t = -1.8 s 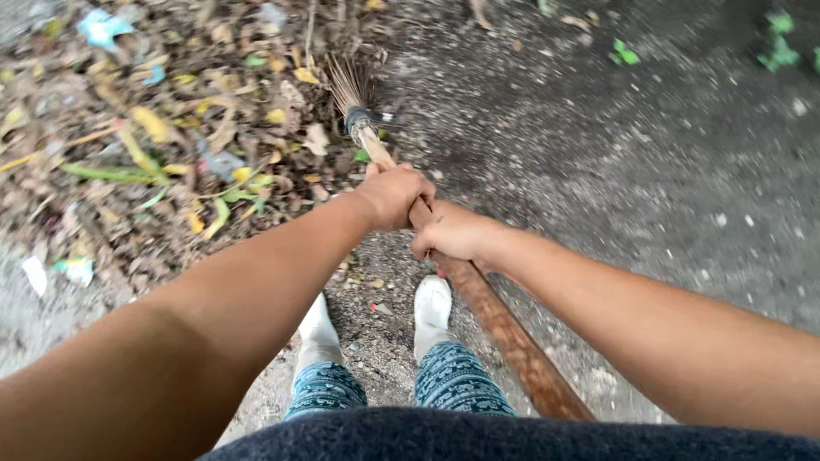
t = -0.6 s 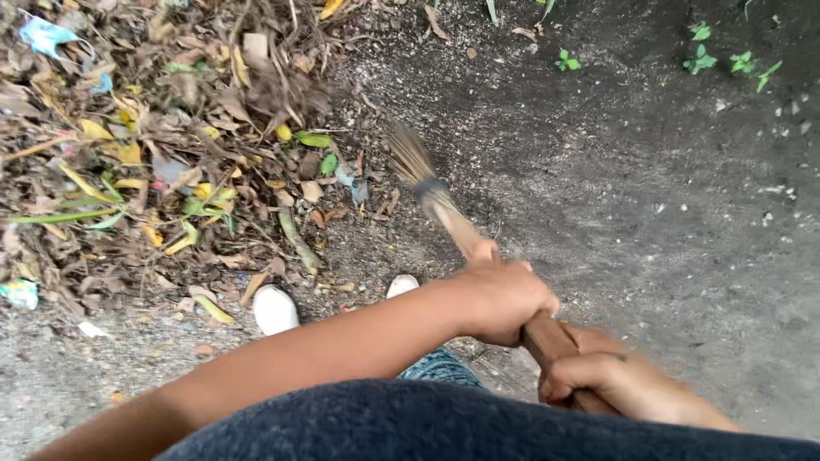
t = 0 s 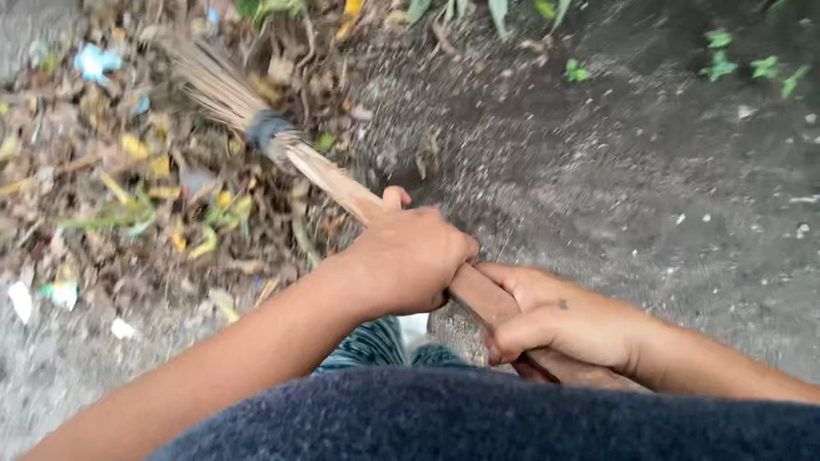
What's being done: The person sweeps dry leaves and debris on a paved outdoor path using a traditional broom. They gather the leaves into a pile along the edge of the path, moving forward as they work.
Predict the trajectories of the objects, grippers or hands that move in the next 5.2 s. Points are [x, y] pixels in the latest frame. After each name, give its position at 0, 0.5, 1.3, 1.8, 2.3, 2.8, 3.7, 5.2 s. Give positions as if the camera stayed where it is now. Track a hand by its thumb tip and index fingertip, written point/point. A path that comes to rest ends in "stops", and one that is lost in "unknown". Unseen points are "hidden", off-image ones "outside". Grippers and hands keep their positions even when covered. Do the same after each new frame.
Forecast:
wooden-handled stick broom: [372, 211] [453, 110] outside outside outside outside outside outside
pile of dry leaves and debris: [173, 173] [217, 50] outside outside outside outside outside outside
left hand: [431, 298]/[451, 284] [474, 160]/[492, 156] outside outside outside outside outside outside
right hand: [491, 349]/[455, 307] [589, 272]/[564, 238] outside outside outside outside outside outside

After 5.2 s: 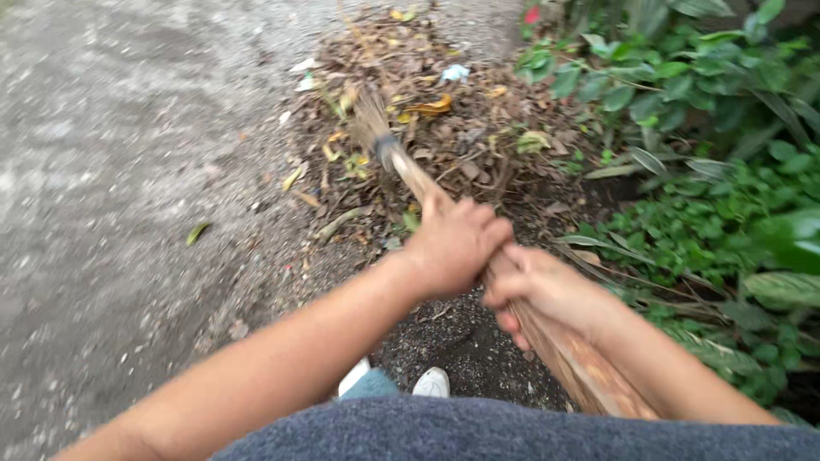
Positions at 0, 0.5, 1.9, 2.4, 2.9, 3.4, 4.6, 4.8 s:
wooden-handled stick broom: [455, 224] [306, 382] [330, 274] [194, 372] [276, 215] [126, 262] [71, 247] [175, 178]
small yellow-green leaf: [197, 232] [197, 232] [197, 232] [197, 232] [197, 232] [197, 232] [197, 232] [102, 153]
left hand: [484, 266]/[500, 237] [277, 432]/[281, 395] outside outside/[176, 443] [170, 357]/[172, 344] [106, 323]/[113, 309] [4, 289]/[16, 278] [22, 252]/[35, 244]
right hand: [487, 295]/[483, 281] [350, 413]/[331, 393] [349, 300]/[337, 278] [242, 386]/[224, 373] [288, 229]/[278, 223] [150, 277]/[150, 264] [93, 257]/[95, 254] [182, 190]/[194, 178]

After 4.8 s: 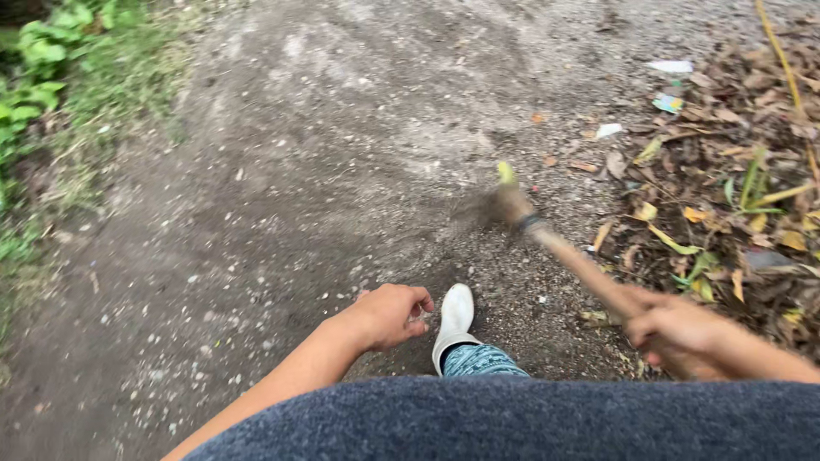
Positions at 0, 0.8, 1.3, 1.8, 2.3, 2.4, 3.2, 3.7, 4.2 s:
wooden-handled stick broom: [600, 284] [503, 183] [710, 84] [447, 81] [637, 66] [613, 31] outside outside outside
pile of dry leaves and debris: [737, 205] [737, 205] [723, 63] [672, 5] [704, 5] outside outside outside outside
small yellow-green leaf: [505, 173] [586, 70] outside [614, 43] [614, 43] [614, 43] [614, 43] [614, 43] outside
left hand: [424, 331]/[427, 310] [455, 195]/[461, 184] [412, 88]/[424, 84] [398, 38]/[409, 36] [409, 27]/[421, 26] [414, 25]/[426, 24] outside outside outside
right hand: [628, 337]/[614, 289] [527, 223]/[513, 192] [663, 142]/[688, 112] [461, 119]/[471, 101] [622, 104]/[649, 78] [597, 71]/[630, 50] [765, 42]/outside outside outside

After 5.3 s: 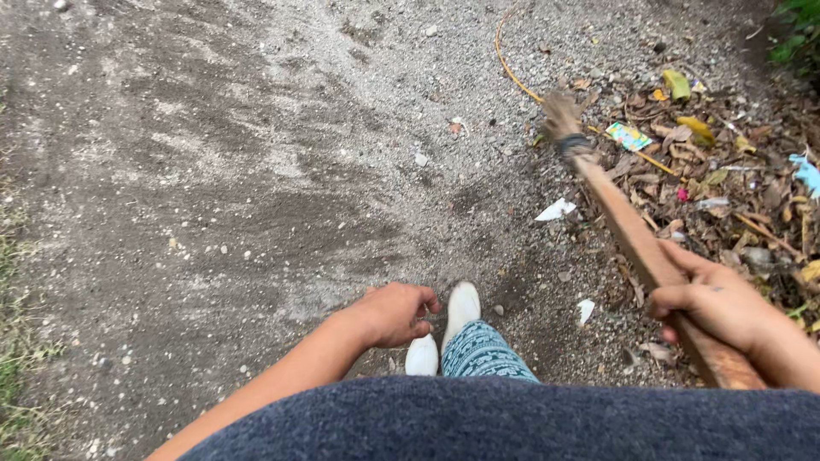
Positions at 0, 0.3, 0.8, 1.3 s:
wooden-handled stick broom: [637, 239] [511, 181] [690, 168] [577, 43]
pile of dry leaves and debris: [724, 218] [724, 218] [777, 111] [709, 23]
small yellow-green leaf: [577, 118] [560, 96] hidden hidden
left hand: [429, 331]/[432, 311] [435, 263]/[441, 248] [501, 156]/[507, 148] [460, 69]/[473, 70]
right hand: [652, 303]/[656, 246] [530, 215]/[521, 181] [699, 220]/[713, 190] [565, 85]/[591, 76]

